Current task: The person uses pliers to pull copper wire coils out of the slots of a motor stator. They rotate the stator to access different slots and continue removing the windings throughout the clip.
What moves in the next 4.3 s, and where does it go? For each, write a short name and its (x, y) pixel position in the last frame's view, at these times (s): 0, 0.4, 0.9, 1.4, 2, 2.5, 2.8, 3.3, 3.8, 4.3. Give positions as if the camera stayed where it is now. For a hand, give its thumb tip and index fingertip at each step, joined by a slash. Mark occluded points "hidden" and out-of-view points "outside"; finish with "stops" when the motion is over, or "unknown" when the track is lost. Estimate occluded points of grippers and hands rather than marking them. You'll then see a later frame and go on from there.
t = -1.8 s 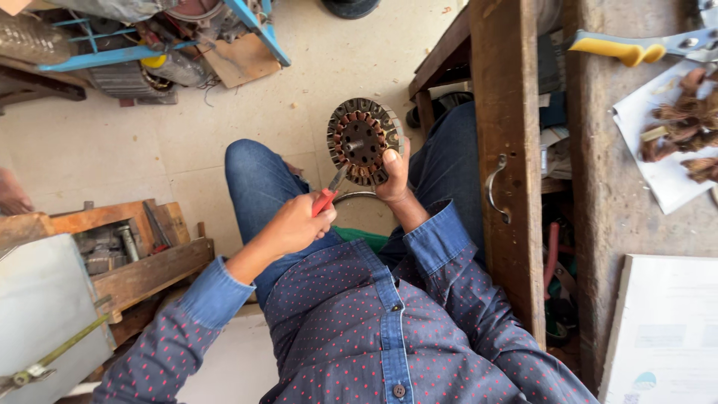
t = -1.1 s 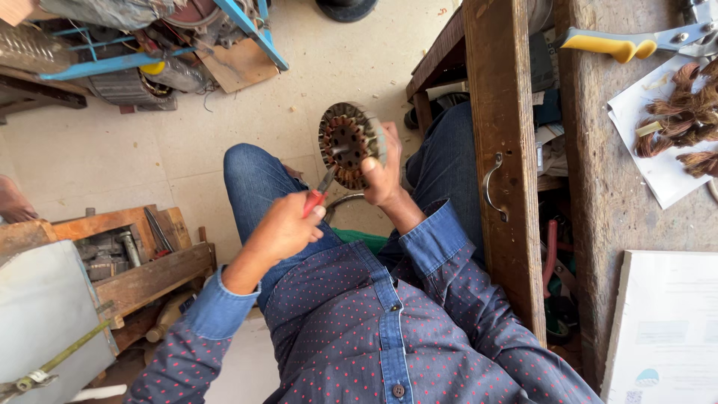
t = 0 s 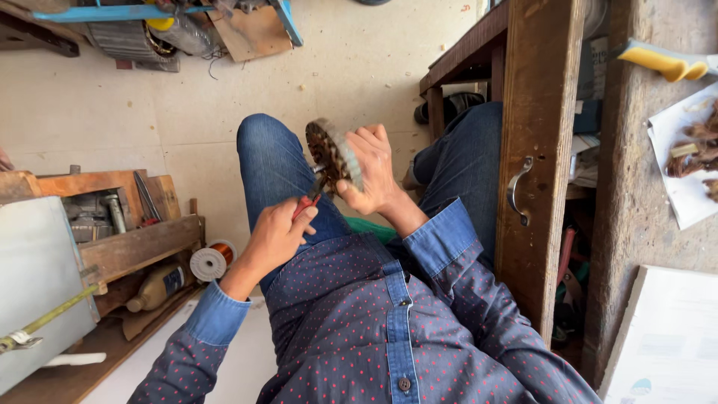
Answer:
round motor stator with copper coils: (333, 156) (339, 161) (339, 158) (338, 162) (342, 162) (351, 145) (353, 139) (351, 129) (354, 120) (363, 124)
red-handled pliers: (310, 201) (310, 205) (312, 202) (310, 206) (316, 204) (320, 200) (311, 195) (302, 161) (302, 167) (315, 212)
left hand: (314, 211)/(311, 209) (313, 211)/(316, 214) (315, 208)/(319, 214) (320, 217)/(307, 206) (335, 212)/(314, 222) (330, 208)/(338, 217) (325, 195)/(328, 193) (316, 152)/(310, 153) (313, 167)/(307, 164) (312, 222)/(319, 228)
right hand: (338, 185)/(344, 155) (352, 177)/(343, 144) (360, 165)/(347, 137) (355, 179)/(338, 143) (357, 181)/(340, 144) (378, 146)/(354, 126) (387, 132)/(359, 119) (399, 109)/(348, 110) (390, 114)/(362, 102) (402, 120)/(373, 103)

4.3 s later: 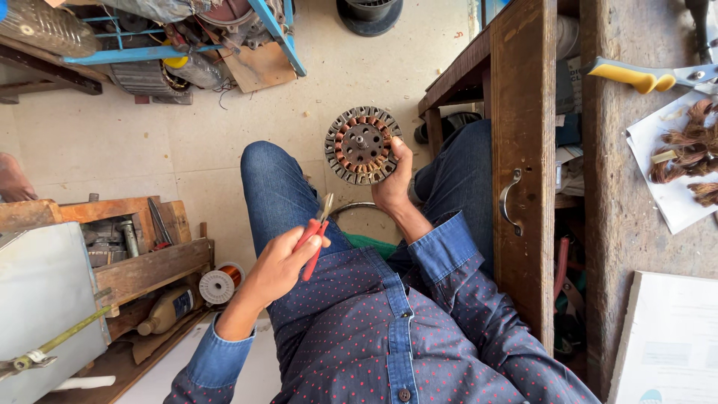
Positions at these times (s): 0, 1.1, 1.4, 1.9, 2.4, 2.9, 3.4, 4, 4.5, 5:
round motor stator with copper coils: (362, 145) (351, 162) (349, 170) (351, 166) (351, 160) (352, 159) (347, 167) stops
red-handled pliers: (317, 230) (324, 216) (324, 223) (324, 219) (318, 212) (319, 212) (317, 217) (317, 216) (316, 220) (316, 213)
left hand: (315, 239)/(322, 246) (325, 223)/(326, 235) (335, 235)/(328, 246) (335, 224)/(325, 231) (322, 224)/(308, 228) (326, 226)/(317, 232) (330, 220)/(318, 229) (319, 229)/(305, 238) (328, 224)/(316, 234) (324, 226)/(314, 233)
right hand: (399, 139)/(371, 125) (375, 167)/(355, 141) (374, 179)/(358, 150) (375, 174)/(360, 148) (375, 164)/(356, 143) (375, 165)/(354, 142) (364, 173)/(351, 150) (368, 174)/(353, 148) (365, 181)/(352, 154) (368, 174)/(355, 147)

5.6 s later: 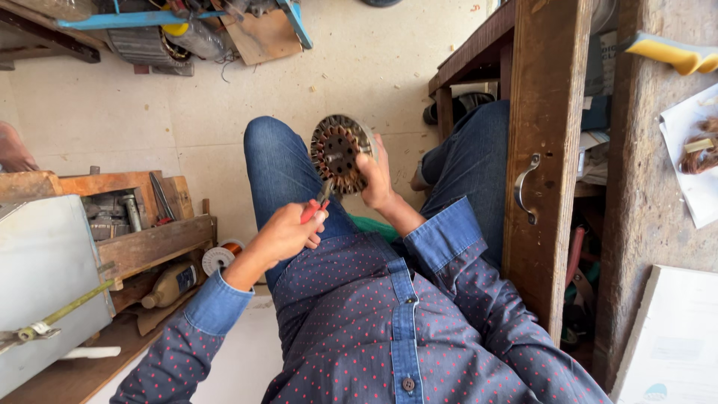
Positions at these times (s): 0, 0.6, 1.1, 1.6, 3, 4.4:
round motor stator with copper coils: (342, 154) (346, 158) (348, 160) (356, 147) (343, 157) (346, 153)
left hand: (325, 214)/(322, 225) (332, 218)/(321, 217) (341, 213)/(319, 221) (331, 211)/(331, 211) (321, 214)/(327, 208) (341, 213)/(325, 227)
right hand: (363, 161)/(349, 138) (361, 175)/(349, 140) (361, 180)/(352, 151) (371, 163)/(359, 131) (360, 175)/(351, 141) (367, 164)/(357, 134)

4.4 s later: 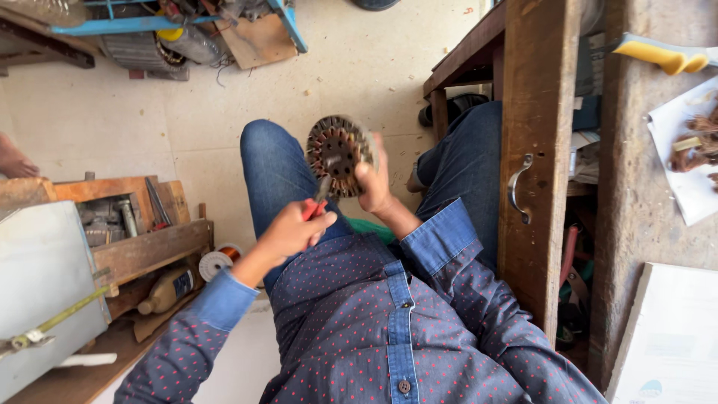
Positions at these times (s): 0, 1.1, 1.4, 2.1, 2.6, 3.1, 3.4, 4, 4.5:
round motor stator with copper coils: (341, 156) (365, 133) (362, 136) (359, 141) (363, 144) (354, 150) (358, 143) (351, 147) (345, 154)
left hand: (337, 216)/(322, 229) (310, 218)/(319, 226) (316, 213)/(324, 224) (317, 205)/(319, 210) (325, 208)/(331, 203) (334, 210)/(322, 218) (327, 206)/(321, 209) (319, 208)/(314, 218) (319, 216)/(321, 219)
right hand: (362, 167)/(352, 137) (412, 121)/(375, 107) (405, 124)/(368, 113) (397, 134)/(365, 117) (403, 140)/(369, 119) (389, 147)/(360, 132) (395, 138)/(366, 120) (373, 150)/(355, 133) (380, 151)/(352, 132)

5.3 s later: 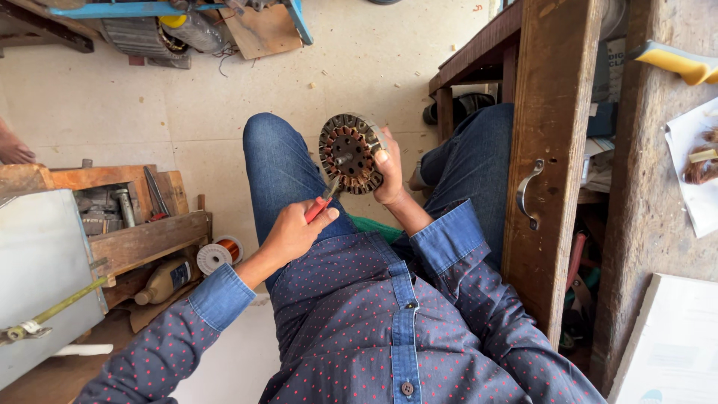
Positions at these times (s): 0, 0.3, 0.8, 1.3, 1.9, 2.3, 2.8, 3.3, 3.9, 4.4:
round motor stator with copper coils: (352, 154) (355, 151) (351, 152) (344, 159) (340, 164) (339, 168) (340, 168) (341, 168) (342, 155) (355, 144)
red-handled pliers: (322, 202) (323, 202) (318, 200) (318, 204) (315, 211) (316, 211) (317, 212) (318, 209) (313, 202) (319, 184)
left hand: (336, 210)/(322, 221) (337, 202)/(327, 207) (322, 212)/(312, 228) (324, 213)/(321, 223) (320, 219)/(321, 223) (320, 220)/(322, 219) (328, 217)/(314, 226) (337, 218)/(315, 231) (319, 210)/(316, 221) (332, 187)/(333, 197)
right hand: (381, 157)/(354, 135) (393, 148)/(363, 129) (376, 162)/(357, 140) (354, 167)/(352, 152) (366, 161)/(344, 150) (359, 175)/(344, 156) (358, 178)/(355, 162) (359, 179)/(355, 163) (362, 155)/(351, 144) (397, 129)/(361, 118)

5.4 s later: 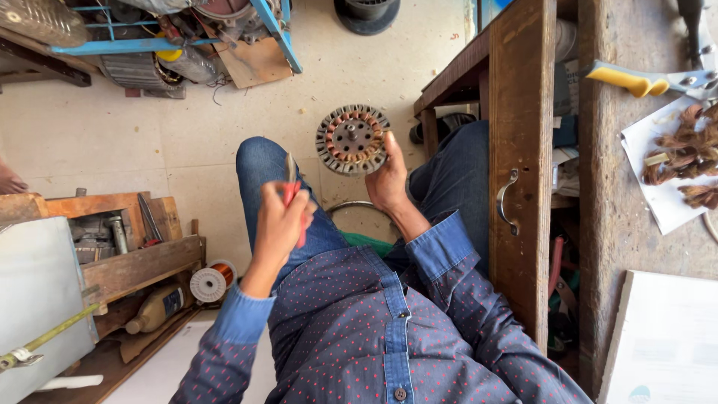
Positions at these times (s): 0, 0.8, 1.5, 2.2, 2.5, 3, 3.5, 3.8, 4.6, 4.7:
round motor stator with copper coils: (353, 139) (361, 147) (357, 153) (354, 162) (353, 164) (353, 157) (354, 156) (352, 161) stops
red-handled pliers: (294, 196) (330, 217) (325, 214) (324, 216) (324, 218) (318, 213) stops
left hand: (303, 190)/(293, 189) (328, 219)/(337, 229) (326, 216)/(329, 230) (337, 227)/(328, 241) (336, 224)/(329, 229) (321, 225)/(309, 225) (318, 221)/(302, 227) (328, 219)/(315, 226) (321, 220)/(307, 232) (320, 220)/(304, 232)
right hand: (391, 132)/(362, 121) (395, 146)/(363, 126) (383, 158)/(361, 139) (376, 172)/(360, 143) (376, 175)/(361, 142) (379, 164)/(364, 135) (380, 164)/(361, 137) (373, 171)/(359, 144) (367, 176)/(355, 146) (364, 176)/(354, 148)

